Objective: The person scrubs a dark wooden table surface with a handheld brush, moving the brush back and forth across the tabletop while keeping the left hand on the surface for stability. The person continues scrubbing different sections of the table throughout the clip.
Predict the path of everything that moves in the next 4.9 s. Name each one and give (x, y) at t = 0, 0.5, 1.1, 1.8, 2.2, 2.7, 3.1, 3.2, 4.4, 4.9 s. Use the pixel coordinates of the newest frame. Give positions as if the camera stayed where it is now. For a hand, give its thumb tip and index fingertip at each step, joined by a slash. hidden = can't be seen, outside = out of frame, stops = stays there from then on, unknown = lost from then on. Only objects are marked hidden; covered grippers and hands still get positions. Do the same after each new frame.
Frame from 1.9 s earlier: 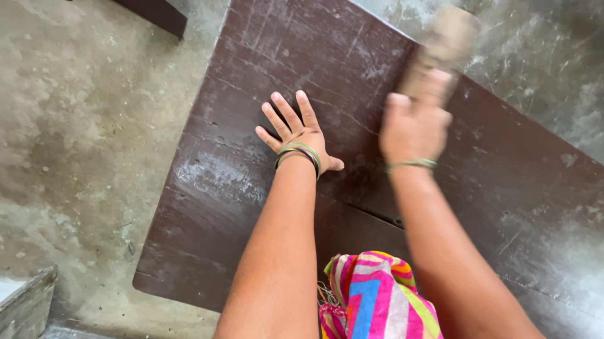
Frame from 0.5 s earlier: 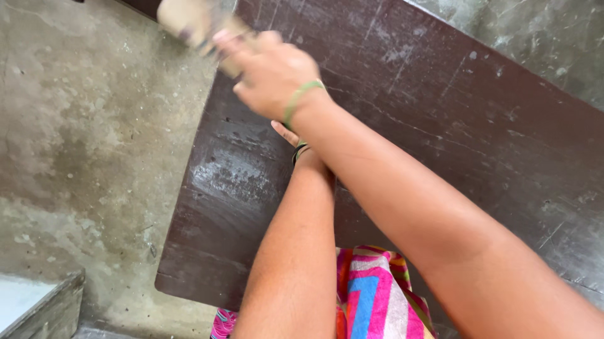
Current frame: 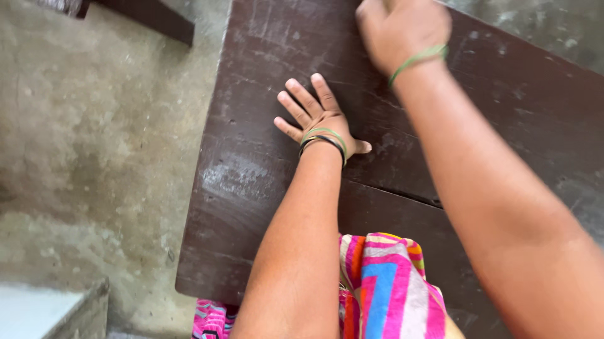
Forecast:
wooden scrub brush: (351, 83) (468, 119) (479, 132) (323, 87) (242, 231) (321, 233) (515, 230) (470, 201) outside (352, 297)
left hand: (371, 149)/(308, 74) (356, 141)/(315, 75) (287, 114)/(288, 81) (236, 161)/(228, 121) (231, 150)/(226, 121) (297, 210)/(272, 138) (291, 222)/(269, 140) stops
right hand: (371, 12)/(383, 3) (432, 125)/(477, 105) (440, 142)/(491, 123) (311, 101)/(339, 83) (257, 269)/(254, 238) (301, 273)/(325, 246) (459, 233)/(505, 235) (425, 219)/(468, 213) (427, 325)/(466, 338) (331, 324)/(350, 315)

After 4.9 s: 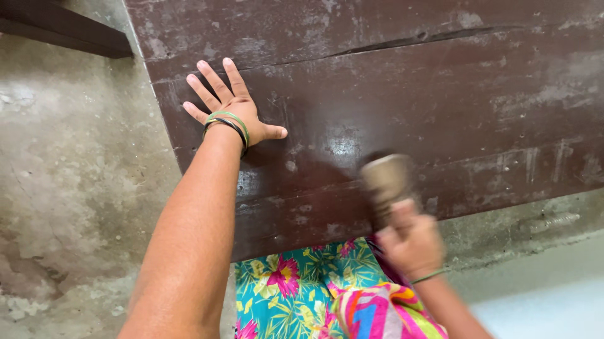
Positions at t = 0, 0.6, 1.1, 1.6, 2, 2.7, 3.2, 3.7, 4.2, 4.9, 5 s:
wooden scrub brush: (392, 196) (366, 161) (464, 120) (574, 18) (524, 53) outside (436, 94) (423, 92) outside outside (451, 71)
left hand: (287, 136)/(220, 59) (277, 105)/(211, 61) (329, 28)/(277, 58) (329, 29)/(281, 53) (330, 33)/(280, 58) (326, 37)/(279, 62) (326, 36)/(279, 60) (326, 36)/(279, 61) stops
right hand: (384, 232)/(398, 213) (379, 198)/(389, 160) (435, 164)/(473, 131) (518, 63)/(578, 33) (494, 101)/(537, 60) (530, 17)/outside (434, 138)/(454, 91) (423, 140)/(442, 94) outside (462, 56)/(499, 8) (446, 123)/(465, 74)

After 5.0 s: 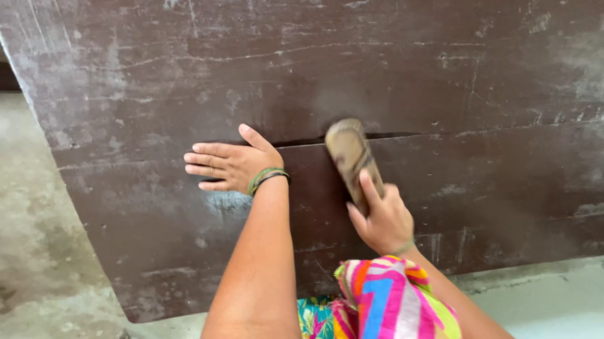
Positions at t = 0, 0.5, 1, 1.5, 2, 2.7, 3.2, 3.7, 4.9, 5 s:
wooden scrub brush: (355, 165) (520, 136) outside (570, 92) (528, 12) outside outside outside (580, 128) outside
left hand: (242, 127)/(192, 148) (409, 59)/(369, 34) (497, 88)/(444, 13) (479, 101)/(432, 21) (471, 103)/(423, 27) (464, 90)/(424, 23) (482, 101)/(430, 24) (481, 102)/(430, 25) (456, 105)/(417, 21) (463, 99)/(419, 23)
right hand: (349, 211)/(364, 172) (480, 171)/(526, 151) (600, 199)/outside (537, 138)/(585, 100) (498, 77)/(534, 27) (468, 68)/(493, 8) (593, 88)/outside outside (573, 167)/(603, 130) outside

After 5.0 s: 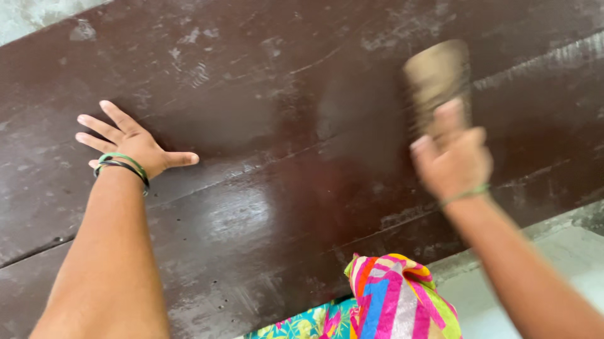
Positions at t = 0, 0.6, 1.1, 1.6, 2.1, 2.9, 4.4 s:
wooden scrub brush: (440, 94) (459, 103) outside outside outside outside outside
left hand: (196, 154)/(99, 107) (341, 11)/(288, 1) (337, 17)/(285, 7) (336, 13)/(286, 4) (344, 8)/outside (445, 163)/(423, 83) (444, 165)/(412, 87)
right hand: (421, 146)/(449, 105) (443, 153)/(473, 111) (375, 29)/outside (565, 8)/outside (559, 157)/outside outside outside

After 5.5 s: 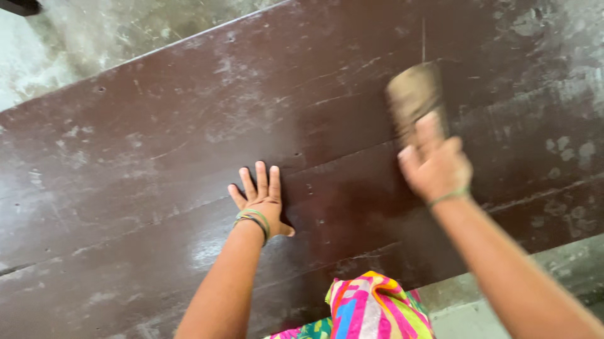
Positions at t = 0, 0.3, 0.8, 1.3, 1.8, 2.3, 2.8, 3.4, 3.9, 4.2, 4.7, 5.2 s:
wooden scrub brush: (418, 111) (506, 87) (594, 156) outside outside outside outside (506, 73) (457, 113) (479, 1) (466, 143) (490, 19)
left hand: (294, 238)/(272, 169) (339, 158)/(287, 141) (363, 53)/(319, 82) (362, 57)/(320, 85) (363, 61)/(321, 88) (364, 61)/(322, 88) (364, 61)/(322, 87) (363, 62)/(321, 88) (365, 59)/(323, 86) (363, 60)/(322, 87) (367, 59)/(324, 86) (362, 63)/(321, 90)
right hand: (406, 153)/(426, 120) (473, 120)/(518, 91) (557, 183)/outside (418, 53)/(425, 9) (445, 11)/outside (582, 31)/outside (514, 3)/outside (477, 111)/(512, 80) (446, 150)/(465, 115) (455, 52)/(489, 10) (452, 168)/(471, 133) (470, 70)/(502, 25)

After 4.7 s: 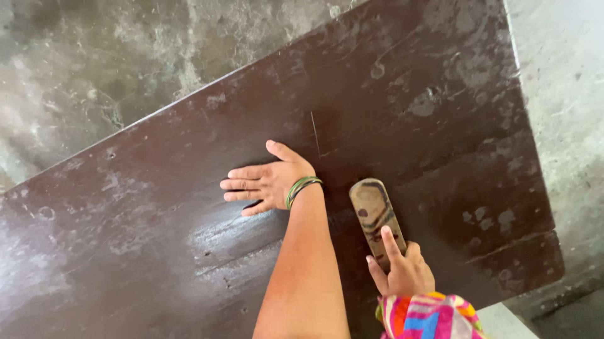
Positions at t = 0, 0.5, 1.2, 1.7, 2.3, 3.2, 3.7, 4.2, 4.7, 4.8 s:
wooden scrub brush: (378, 224) (386, 100) (431, 91) (489, 23) (493, 96) (371, 128) (355, 149) (389, 69) (451, 74) (429, 59)
left hand: (269, 144)/(227, 176) (265, 147)/(225, 181) (264, 145)/(224, 178) (265, 144)/(225, 177) (265, 146)/(225, 179) (262, 143)/(222, 175) (408, 233)/(382, 183) (392, 112)/(371, 52) (407, 122)/(446, 58) (406, 111)/(432, 37)
right hand: (367, 251)/(383, 214) (373, 153)/(397, 110) (409, 143)/(445, 100) (453, 65)/(506, 15) (455, 134)/(506, 98) (362, 181)/(386, 140) (467, 206)/(509, 207) (460, 208)/(504, 210) stops

